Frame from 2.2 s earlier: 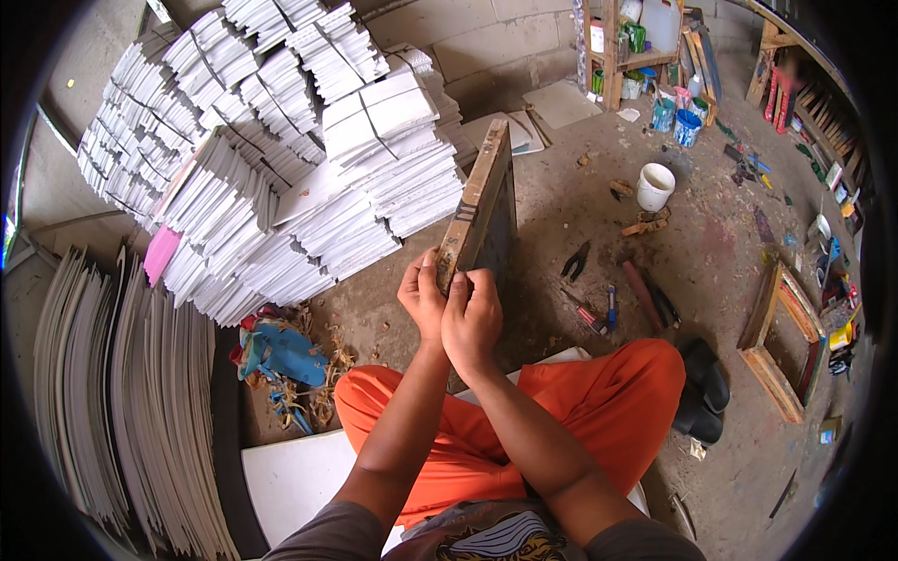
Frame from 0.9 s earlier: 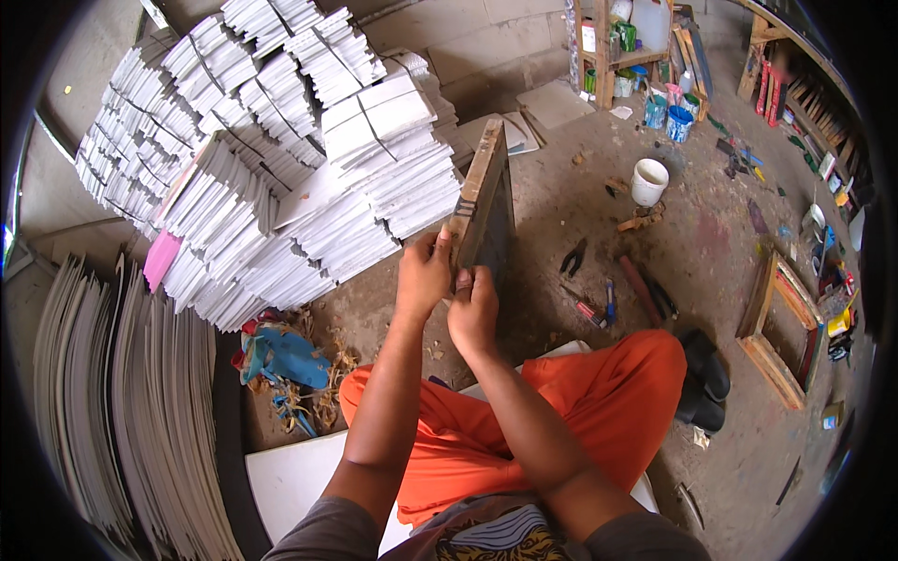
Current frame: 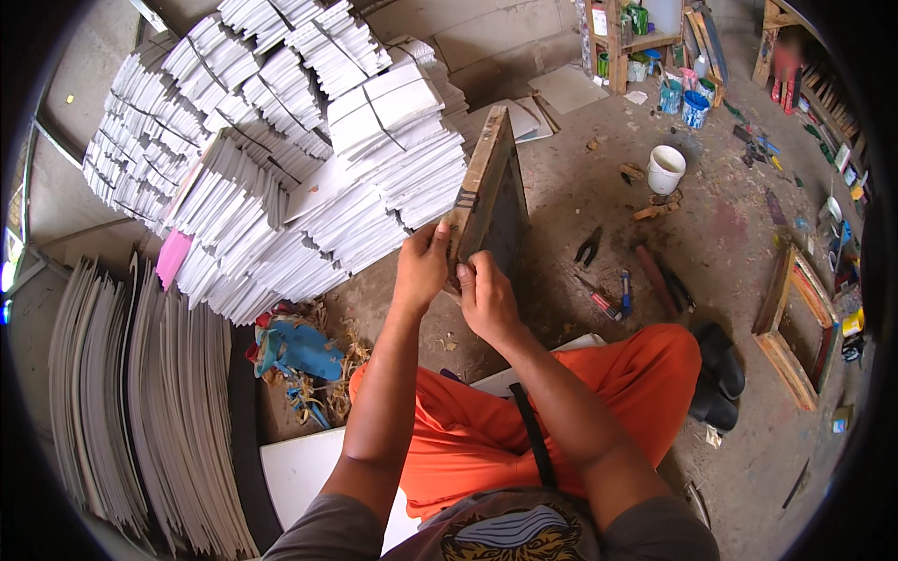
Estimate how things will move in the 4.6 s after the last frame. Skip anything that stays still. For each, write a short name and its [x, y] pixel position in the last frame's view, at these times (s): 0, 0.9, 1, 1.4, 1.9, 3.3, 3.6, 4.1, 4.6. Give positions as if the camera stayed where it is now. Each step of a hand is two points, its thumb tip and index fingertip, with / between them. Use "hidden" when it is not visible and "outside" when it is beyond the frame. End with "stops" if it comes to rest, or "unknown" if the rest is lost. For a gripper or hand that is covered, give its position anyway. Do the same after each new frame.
wooden screen-printing frame with dark mesh: [491, 205] [490, 212] [491, 210] [471, 216] [450, 234] [420, 249] [420, 251] [426, 256] [429, 257]
blue utility knife: [626, 290] [626, 290] [626, 290] [626, 290] [626, 290] [644, 214] [468, 241] [387, 261] [401, 277]
left hand: [443, 221]/[446, 231] [446, 222]/[456, 240] [463, 227]/[463, 245] [459, 188]/[476, 213] [423, 176]/[429, 191] [339, 221]/[380, 226] [348, 219]/[387, 229] [369, 219]/[403, 237] [369, 230]/[405, 243]
right hand: [459, 268]/[468, 267] [449, 291]/[462, 277] [451, 292]/[469, 276] [486, 262]/[502, 246] [491, 243]/[503, 215] [641, 224]/[653, 218] [474, 242]/[473, 233] [437, 242]/[425, 232] [441, 262]/[433, 249]

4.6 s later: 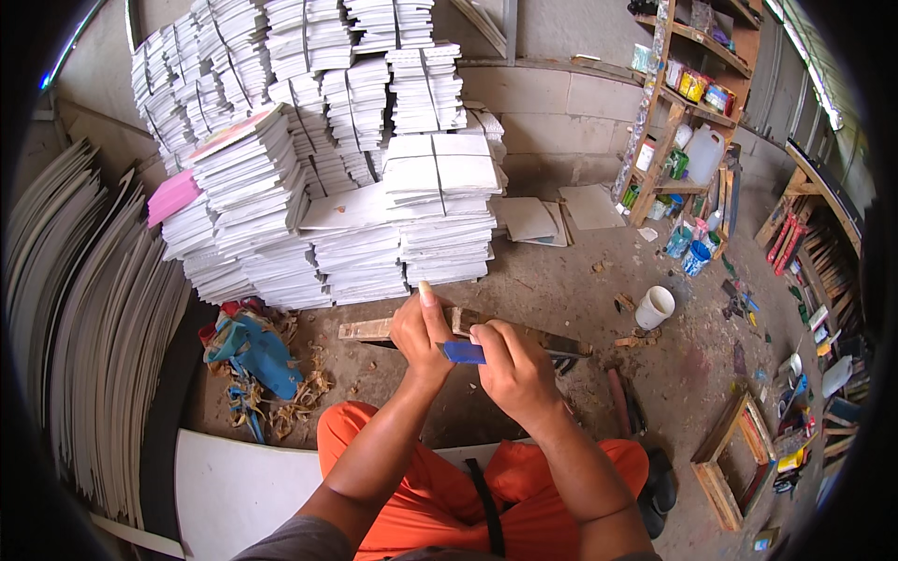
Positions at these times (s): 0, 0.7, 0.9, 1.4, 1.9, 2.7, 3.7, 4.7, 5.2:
wooden screen-printing frame with dark mesh: [466, 334] [461, 341] [462, 341] [462, 344] [470, 345] [469, 344] [478, 345] [482, 350] [485, 364]
blue utility knife: [464, 352] [454, 372] [470, 366] [495, 369] [507, 345] [510, 345] [517, 353] [513, 359] [526, 327]
left hand: [424, 289]/[443, 311] [427, 304]/[448, 324] [432, 310]/[453, 327] [436, 312]/[457, 328] [445, 314]/[464, 329] [434, 310]/[454, 325] [441, 306]/[456, 326] [443, 312]/[460, 324] [490, 342]/[480, 351]
right hand: [480, 343]/[480, 330] [479, 359]/[482, 352] [481, 357]/[487, 348] [473, 361]/[485, 350] [497, 341]/[503, 342] [492, 342]/[502, 346] [505, 345]/[508, 350] [503, 348]/[508, 347] [503, 330]/[505, 337]

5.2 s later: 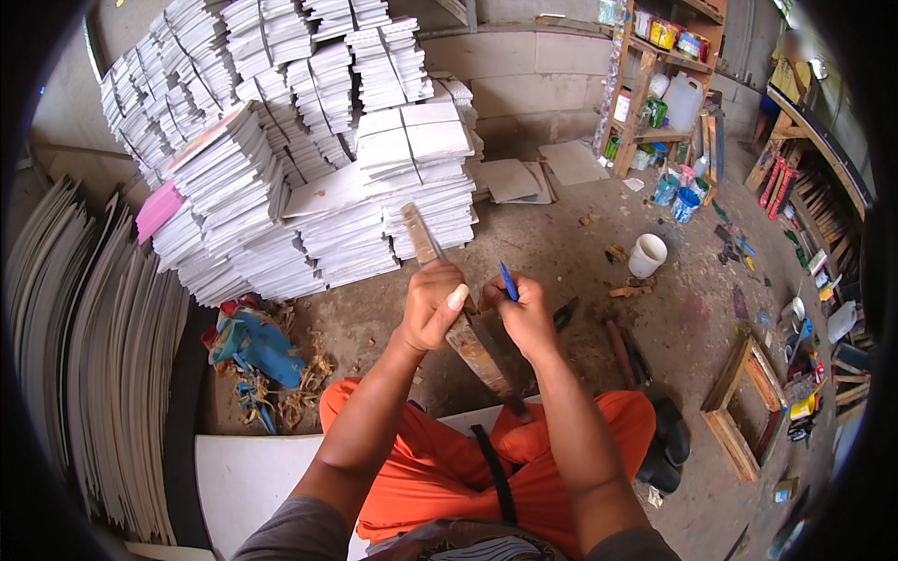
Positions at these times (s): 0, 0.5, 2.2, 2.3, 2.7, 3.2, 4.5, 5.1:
wooden screen-printing frame with dark mesh: [466, 320] [439, 322] [432, 282] [435, 282] [447, 283] [447, 286] [460, 280] [472, 285]
blue utility knife: [508, 282] [474, 297] [678, 314] [673, 314] [497, 258] [493, 232] [502, 223] [543, 230]
scrap of brownish tape: [484, 299] [443, 306] [663, 311] [660, 310] [472, 266] [478, 257] [486, 249] [511, 252]
left hand: [467, 297]/[461, 308] [411, 267]/[427, 268] [370, 253]/[373, 258] [377, 250]/[379, 255] [402, 259]/[400, 264] [410, 264]/[407, 268] [420, 259]/[416, 269] [440, 262]/[435, 272]
right hand: [485, 286]/[488, 294] [449, 298]/[451, 306] [662, 310]/[664, 308] [665, 310]/[668, 308] [487, 259]/[497, 237] [488, 232]/[496, 228] [500, 220]/[508, 217] [529, 224]/[534, 228]

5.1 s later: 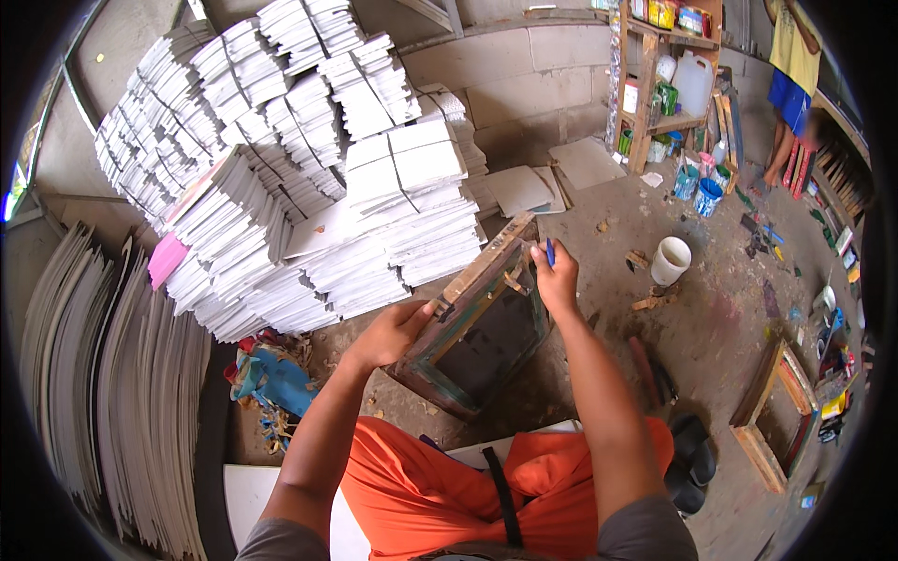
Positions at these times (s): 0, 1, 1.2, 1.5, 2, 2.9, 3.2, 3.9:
wooden screen-printing frame with dark mesh: [474, 323] [473, 347] [472, 353] [470, 356] [473, 352] [455, 340] [477, 334] [503, 335]
blue utility knife: [550, 254] [493, 295] [510, 320] [474, 337] [481, 311] [456, 319] [477, 322] [525, 295]
scrap of brownish tape: [516, 280] [457, 304] [472, 301] [451, 308] [444, 295] hidden hidden hidden
left hand: [434, 306]/[433, 312] [449, 307]/[441, 304] [460, 311]/[450, 306] [454, 309]/[443, 307] [445, 300]/[437, 303] [308, 366]/[289, 367] [432, 289]/[445, 294] [529, 388]/[503, 347]
right hand: [535, 248]/[540, 252] [464, 303]/[465, 299] [496, 295]/[493, 294] [461, 324]/[464, 306] [450, 305]/[456, 290] [437, 310]/[438, 299] [446, 317]/[448, 310] [488, 315]/[516, 275]

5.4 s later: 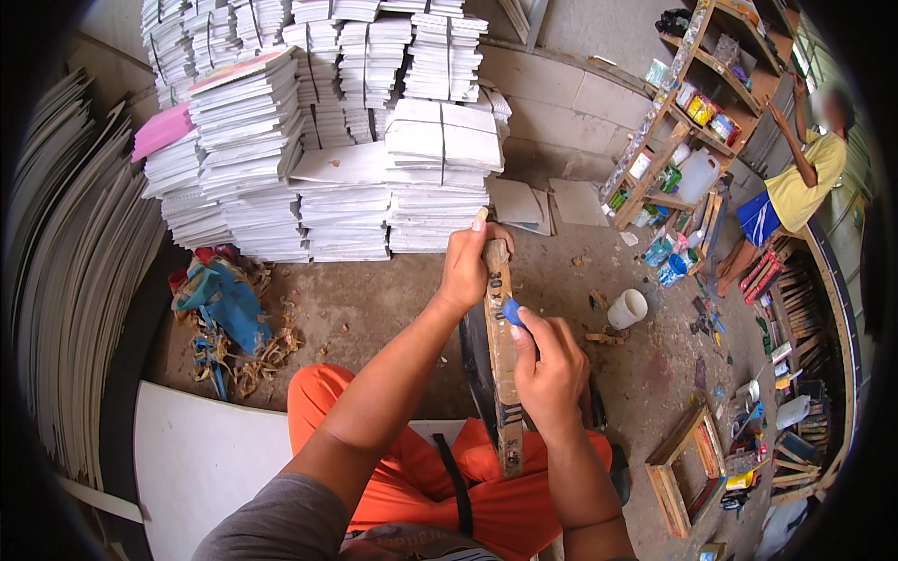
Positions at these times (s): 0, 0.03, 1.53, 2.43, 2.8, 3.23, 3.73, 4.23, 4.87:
wooden screen-printing frame with dark mesh: [491, 358] [492, 358] [508, 367] [518, 370] stops
blue utility knife: [514, 314] [514, 314] [550, 345] [547, 360] [594, 334] [568, 352] [562, 347] [554, 346] [562, 354]
left hand: [478, 218]/[509, 253] [478, 217]/[509, 253] [515, 238]/[543, 269] [545, 249]/[566, 282] [545, 252]/[568, 286] [541, 249]/[564, 282] [535, 246]/[558, 279] [528, 245]/[552, 273] [538, 250]/[559, 279]
right hand: [522, 331]/[524, 314] [521, 331]/[525, 314] [555, 325]/[550, 311] [566, 322]/[570, 318] [600, 317]/[597, 307] [562, 359]/[574, 348] [557, 353]/[569, 344] [551, 347]/[560, 341] [560, 355]/[569, 345]

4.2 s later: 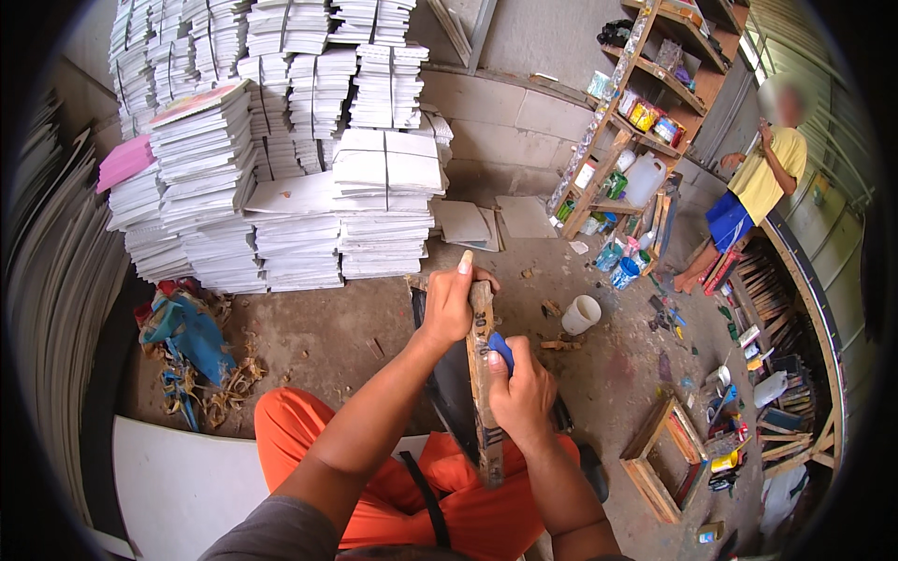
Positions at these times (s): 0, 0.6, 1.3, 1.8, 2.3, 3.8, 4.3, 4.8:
blue utility knife: [500, 352] [508, 359] [504, 354] [502, 354] [501, 341] [496, 341] [512, 349] [539, 330]
left hand: [464, 260]/[493, 284] [474, 263]/[500, 290] [463, 260]/[497, 281] [465, 258]/[497, 283] [461, 260]/[497, 283] [473, 271]/[500, 288] stops
right hand: [496, 354]/[505, 347] [506, 360]/[514, 350] [501, 356]/[509, 343] [502, 358]/[510, 345] [500, 350]/[503, 344] [512, 334]/[514, 330] [512, 341]/[512, 327] [519, 324]/[518, 326]

